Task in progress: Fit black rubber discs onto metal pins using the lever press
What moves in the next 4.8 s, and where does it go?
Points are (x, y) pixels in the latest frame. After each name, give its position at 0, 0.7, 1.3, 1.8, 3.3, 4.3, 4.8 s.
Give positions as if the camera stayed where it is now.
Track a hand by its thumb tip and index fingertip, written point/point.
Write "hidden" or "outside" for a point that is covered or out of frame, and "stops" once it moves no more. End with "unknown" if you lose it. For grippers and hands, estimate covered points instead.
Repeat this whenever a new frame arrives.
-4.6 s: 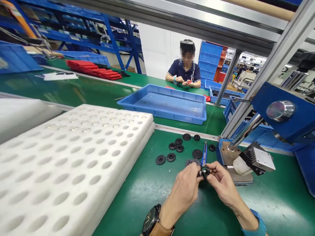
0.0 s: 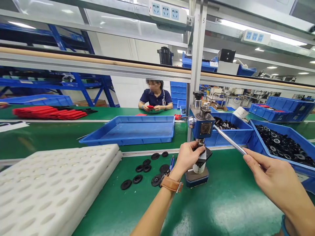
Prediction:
pin assembly with black disc: (200, 146) (199, 147) (199, 147) (177, 220) outside (188, 235) hidden
left hand: (204, 148)/(205, 149) (204, 148)/(204, 149) (203, 150)/(202, 152) (177, 213)/(175, 224) (176, 233)/(180, 230) (186, 227)/(187, 229) (146, 233)/(155, 223)
right hand: (244, 158)/(241, 153) (239, 164)/(239, 157) (251, 157)/(249, 152) unknown

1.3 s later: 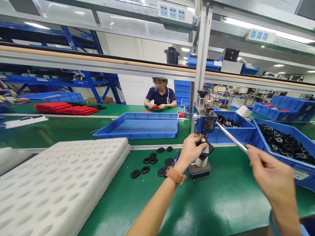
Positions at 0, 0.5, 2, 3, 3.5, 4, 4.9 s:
pin assembly with black disc: (202, 141) (181, 202) (185, 223) (191, 217) hidden hidden hidden
left hand: (206, 143)/(204, 146) (181, 197)/(180, 206) (180, 214)/(184, 212) (189, 210)/(190, 213) (156, 211)/(162, 204) (6, 214)/(17, 204) (50, 165)/(54, 165)

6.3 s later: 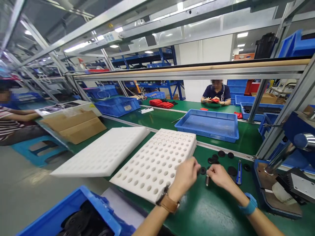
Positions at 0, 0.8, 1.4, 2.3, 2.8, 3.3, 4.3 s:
metal pin with dark sleeve: (207, 181) (206, 188) stops
metal pin with dark sleeve: hidden hidden hidden hidden (194, 139) (205, 189) (205, 189)
metal pin with dark sleeve: hidden hidden hidden hidden (182, 136) (200, 187) (203, 189)
left hand: (195, 164)/(196, 166) (181, 140)/(181, 139) (181, 139)/(183, 139) (183, 138)/(184, 140) (182, 135)/(183, 136) (202, 179)/(201, 177) (172, 139)/(173, 141)
right hand: (209, 170)/(209, 176) (187, 138)/(189, 135) (186, 137)/(188, 133) (187, 137)/(189, 134) (196, 136)/(196, 140) (212, 176)/(215, 178) (176, 139)/(179, 136)

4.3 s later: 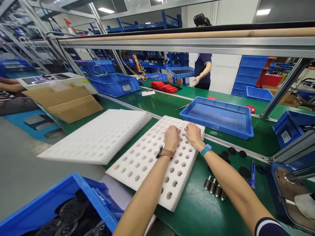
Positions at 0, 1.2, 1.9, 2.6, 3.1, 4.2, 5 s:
metal pin with dark sleeve: hidden hidden hidden hidden (212, 143) (199, 183) (199, 183)
metal pin with dark sleeve: hidden hidden hidden (163, 131) (171, 131) (195, 180) (195, 180)
left hand: (178, 129)/(179, 131) (187, 147)/(187, 147) (162, 132)/(164, 133) (160, 129)/(162, 129) (171, 130)/(175, 132) (187, 125)/(187, 126) (180, 118)/(184, 118)
right hand: (183, 129)/(186, 126) (218, 163)/(218, 167) (168, 132)/(171, 128) (168, 130)/(170, 125) (216, 139)/(214, 143) (192, 127)/(194, 124) (202, 122)/(199, 124)

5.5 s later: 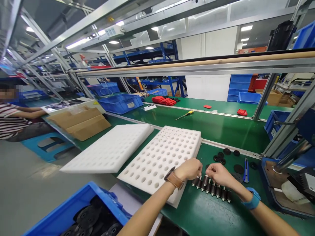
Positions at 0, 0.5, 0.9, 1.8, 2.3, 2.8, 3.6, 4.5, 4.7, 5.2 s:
metal pin with dark sleeve: (229, 195) (229, 195) (229, 195) (229, 195) (229, 195) (229, 195) (229, 195) (229, 195) (225, 196) (236, 199)
metal pin with dark sleeve: hidden hidden hidden (211, 150) (215, 187) (213, 188) hidden hidden hidden hidden
metal pin with dark sleeve: hidden hidden hidden (197, 143) (209, 185) (208, 186) hidden hidden hidden hidden
metal pin with dark sleeve: hidden hidden hidden hidden hidden hidden (172, 130) (218, 190) hidden hidden
metal pin with dark sleeve: hidden hidden hidden hidden hidden hidden (157, 136) (206, 184) hidden hidden
left hand: (197, 171)/(199, 175) (180, 146)/(182, 146) (177, 134)/(178, 135) (195, 140)/(197, 143) (211, 178)/(213, 177) (161, 138)/(161, 136) (154, 135)/(156, 136) (209, 175)/(212, 173) (216, 191)/(219, 180) (218, 194)/(221, 181)
right hand: (208, 170)/(208, 176) (199, 153)/(197, 156) (177, 131)/(179, 128) (213, 143)/(214, 149) (214, 178)/(217, 184) (180, 144)/(181, 145) (175, 128)/(174, 131) (220, 182)/(220, 185) (220, 184)/(220, 188) (235, 186)/(234, 193)

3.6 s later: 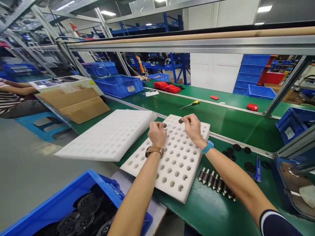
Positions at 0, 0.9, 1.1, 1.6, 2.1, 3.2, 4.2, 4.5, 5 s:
metal pin with dark sleeve: (239, 196) (239, 196) (239, 197) (254, 203) outside (275, 222) (275, 232) stops
metal pin with dark sleeve: (181, 121) (229, 189) hidden hidden hidden hidden hidden hidden hidden
metal pin with dark sleeve: (163, 125) (217, 182) hidden hidden hidden hidden hidden hidden hidden
large black rubber disc: hidden hidden (246, 175) (246, 175) (246, 175) (273, 206) (270, 217) (268, 215) (266, 215)
left hand: (160, 124)/(162, 125) (220, 172)/(223, 170) (229, 190)/(232, 178) (230, 193)/(233, 180) outside (276, 218)/(270, 208) (283, 230)/(274, 219) (283, 229)/(273, 218) (281, 227)/(270, 216)
right hand: (185, 118)/(184, 122) (232, 181)/(231, 183) (232, 182)/(231, 186) (250, 187)/(248, 193) outside (289, 203)/(268, 196) (273, 175)/(266, 170) (260, 163)/(261, 157) (269, 179)/(265, 178)

